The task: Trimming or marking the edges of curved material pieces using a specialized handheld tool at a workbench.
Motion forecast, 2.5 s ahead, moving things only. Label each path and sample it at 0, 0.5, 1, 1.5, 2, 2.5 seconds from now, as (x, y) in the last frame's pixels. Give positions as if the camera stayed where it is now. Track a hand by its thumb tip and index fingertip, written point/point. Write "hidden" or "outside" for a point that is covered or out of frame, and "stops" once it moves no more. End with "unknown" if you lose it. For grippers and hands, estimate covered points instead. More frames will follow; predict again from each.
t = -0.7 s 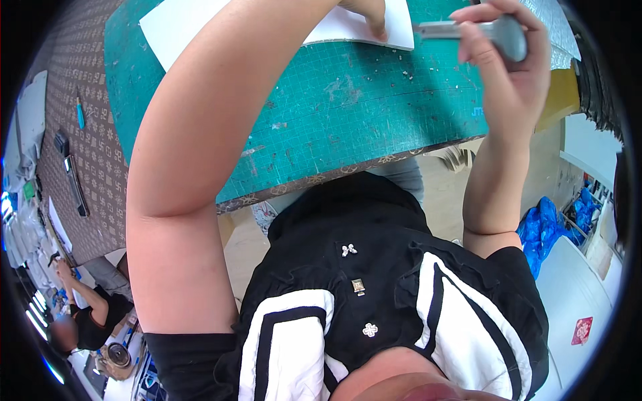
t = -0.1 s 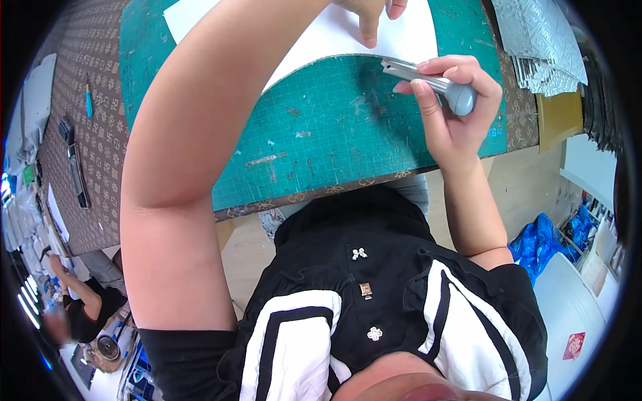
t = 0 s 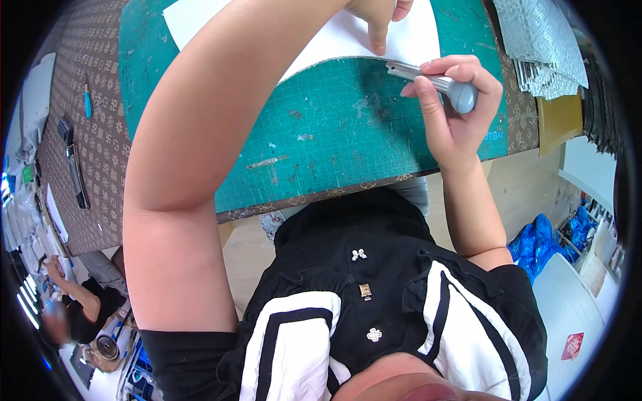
grey utility knife: (433, 81) (428, 77) (427, 75) (424, 62) (421, 61) (429, 69)
left hand: (369, 50)/(384, 18) (378, 54)/(392, 16) (381, 55)/(397, 17) (381, 53)/(400, 13) unknown
right hand: (414, 80)/(450, 64) (408, 76)/(440, 60) (407, 74)/(439, 58) (405, 58)/(430, 38) (405, 59)/(421, 36) (420, 69)/(439, 43)

